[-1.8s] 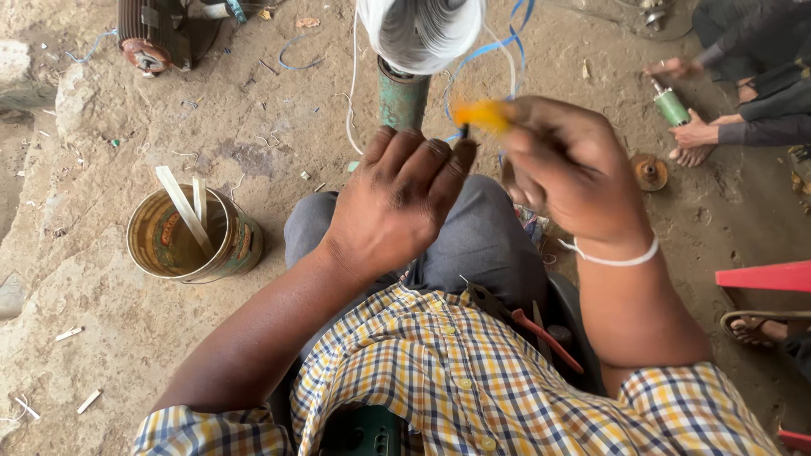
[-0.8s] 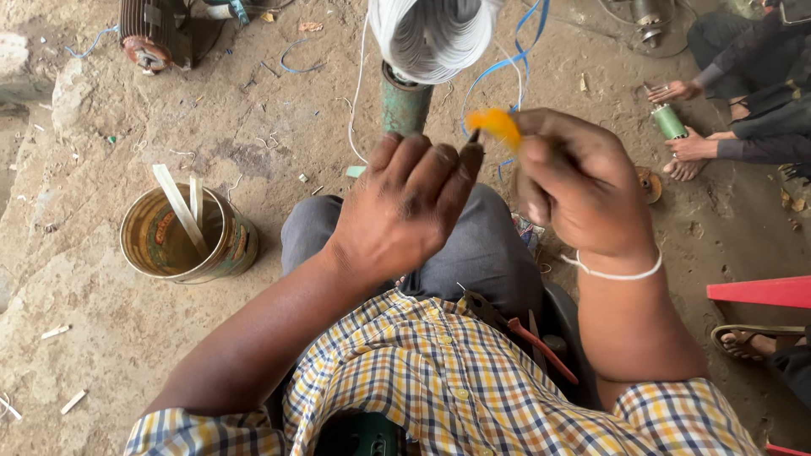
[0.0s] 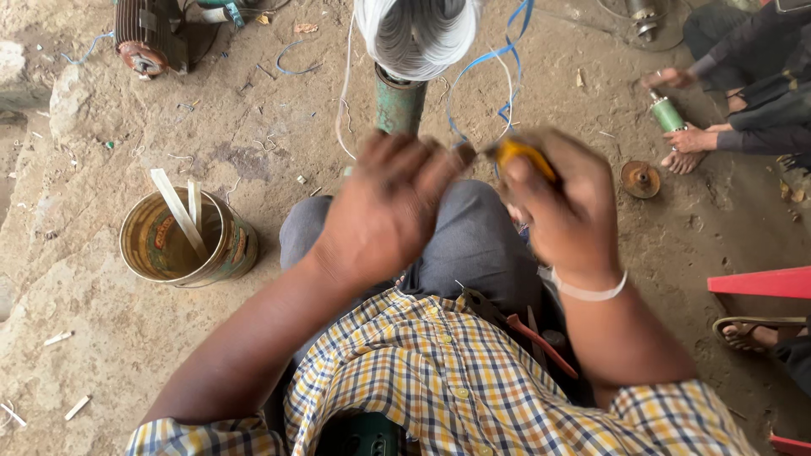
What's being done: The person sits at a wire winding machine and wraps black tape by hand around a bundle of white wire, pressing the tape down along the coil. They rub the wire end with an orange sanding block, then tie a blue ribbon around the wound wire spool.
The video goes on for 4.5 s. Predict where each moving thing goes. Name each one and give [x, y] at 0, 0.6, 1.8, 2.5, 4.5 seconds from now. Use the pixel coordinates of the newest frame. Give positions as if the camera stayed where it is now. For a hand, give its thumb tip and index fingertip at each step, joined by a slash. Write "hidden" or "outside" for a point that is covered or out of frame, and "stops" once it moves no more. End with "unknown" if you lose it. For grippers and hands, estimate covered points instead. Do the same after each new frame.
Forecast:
orange-yellow tape strip: [525, 156] hidden [479, 197] [508, 194] hidden
white wire with black sleeve: [469, 152] [479, 164] [485, 157] [486, 156] [437, 183]
left hand: [450, 178]/[462, 142] [463, 175]/[465, 160] [473, 168]/[477, 152] [473, 167]/[465, 156] unknown
right hand: [514, 167]/[500, 163] [482, 181]/[468, 193] [490, 171]/[472, 141] [479, 168]/[496, 161] [427, 226]/[422, 222]

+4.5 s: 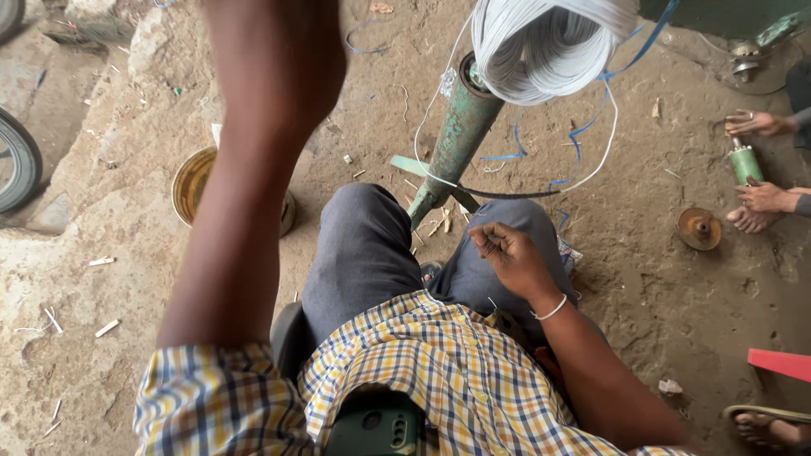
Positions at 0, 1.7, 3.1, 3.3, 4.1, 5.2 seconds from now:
black tape roll: hidden hidden hidden hidden [471, 202] [680, 182]
white wire with black sleeve: [488, 194] [486, 220] [469, 205] [483, 200] [469, 191] [489, 177]
right hand: [468, 236]/[464, 230] [532, 206]/[530, 196] [530, 205]/[526, 199] [534, 203]/[531, 197] [465, 233]/[478, 212] [779, 216]/[645, 145]

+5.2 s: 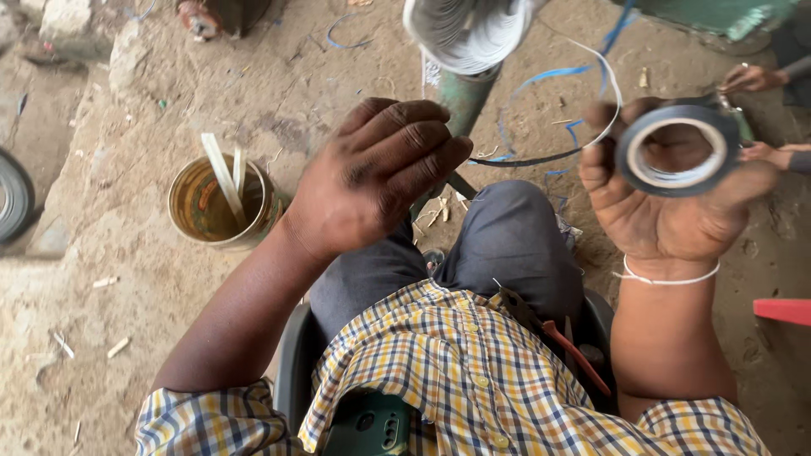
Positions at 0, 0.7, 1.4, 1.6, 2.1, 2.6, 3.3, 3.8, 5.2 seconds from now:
black tape roll: [677, 149] [531, 169] [551, 183] [554, 194] [545, 195] [548, 200] [585, 184] [561, 134] [557, 173]
white wire with black sleeve: [488, 162] [544, 168] [587, 163] [604, 163] [578, 166] [580, 165] [650, 143] [544, 170] [585, 169]
left hand: [441, 171]/[466, 142] [511, 175]/[539, 125] [517, 200]/[566, 177] [526, 189]/[569, 167] [543, 164]/[552, 148] [543, 188]/[550, 158] [517, 191]/[536, 158] [523, 189]/[537, 163] [531, 175]/[542, 164]
right hand: [776, 174]/[638, 116] [511, 204]/[539, 119] [530, 227]/[555, 141] [535, 232]/[555, 149] [534, 235]/[544, 157] [527, 236]/[542, 161] [593, 239]/[594, 157] [596, 165]/[587, 107] [546, 215]/[565, 153]

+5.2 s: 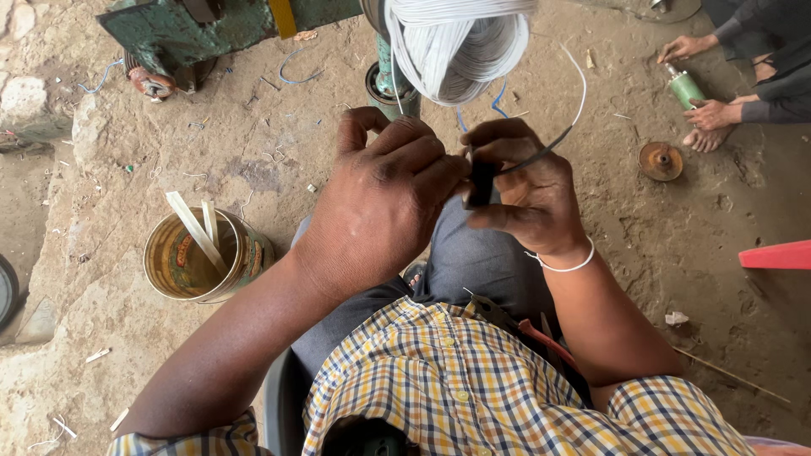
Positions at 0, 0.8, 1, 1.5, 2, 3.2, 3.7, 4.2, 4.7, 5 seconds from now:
black tape roll: [480, 180] [482, 141] [481, 137] [483, 183] [475, 182] [477, 186] [482, 173] [476, 181] [479, 182] [482, 186]
white wire with black sleeve: [502, 172] [470, 180] [516, 166] [506, 166] [530, 155] [491, 171] [462, 168] [492, 164] stops
right hand: [479, 221]/[484, 159] [509, 151]/[517, 147] [491, 157]/[512, 148] [474, 214]/[475, 157] [501, 156]/[512, 150] [474, 223]/[480, 169] [499, 217]/[503, 162] [464, 212]/[471, 161] [488, 201]/[483, 151] [470, 219]/[478, 156]

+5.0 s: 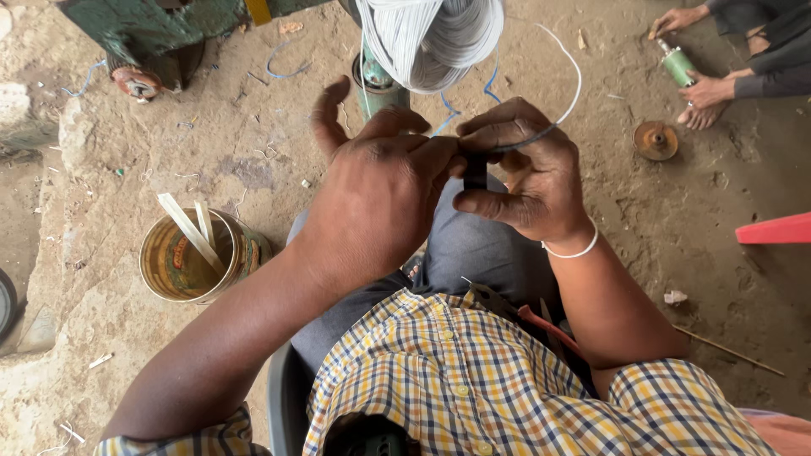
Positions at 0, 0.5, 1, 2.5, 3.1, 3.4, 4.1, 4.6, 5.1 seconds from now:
black tape roll: [475, 172] [483, 125] [480, 170] [474, 166] [479, 159] [476, 166] [468, 155] [475, 165] [464, 172]
white wire with black sleeve: [489, 151] [478, 168] [494, 162] [491, 156] [507, 154] [485, 147] [480, 152] [477, 145] [473, 154]
right hand: [465, 206]/[470, 142] [503, 190]/[510, 129] [478, 206]/[476, 160] [485, 213]/[478, 151] [505, 196]/[520, 146] [486, 193]/[481, 142] [480, 192]/[484, 136] [482, 188]/[477, 144] [471, 195]/[467, 149]

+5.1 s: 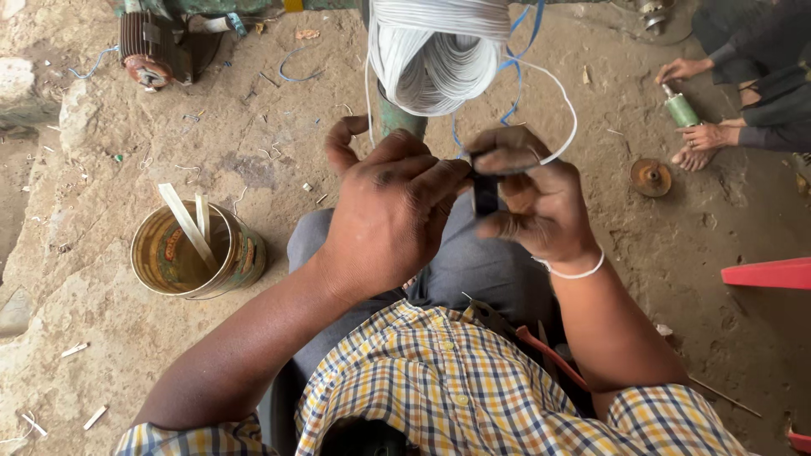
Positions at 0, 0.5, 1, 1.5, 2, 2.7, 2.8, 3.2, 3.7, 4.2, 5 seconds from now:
black tape roll: [484, 190] [477, 139] [507, 187] [486, 162] [511, 192] [508, 181] [508, 194] [492, 174] [508, 173] [506, 180] [504, 181]
white wire with black sleeve: [494, 174] [481, 179] [510, 167] [537, 162] [507, 161] [510, 162] [506, 167] [513, 161] [537, 170] [509, 168] [506, 166]
left hand: [459, 193]/[469, 178] [448, 196]/[468, 177] [476, 198]/[487, 170] [476, 193]/[477, 176] [464, 190]/[476, 158] [478, 194]/[479, 177] [467, 191]/[471, 174] [472, 193]/[472, 174] [481, 201]/[482, 179] [479, 199]/[483, 179] [477, 194]/[480, 177]
right hand: [490, 212]/[488, 168] [484, 170]/[513, 142] [490, 212]/[497, 157] [497, 154]/[520, 117] [529, 239]/[507, 155] [490, 215]/[493, 153] [528, 244]/[502, 171] [504, 214]/[499, 165] [513, 175]/[529, 153] [498, 212]/[504, 167] [494, 213]/[495, 161]

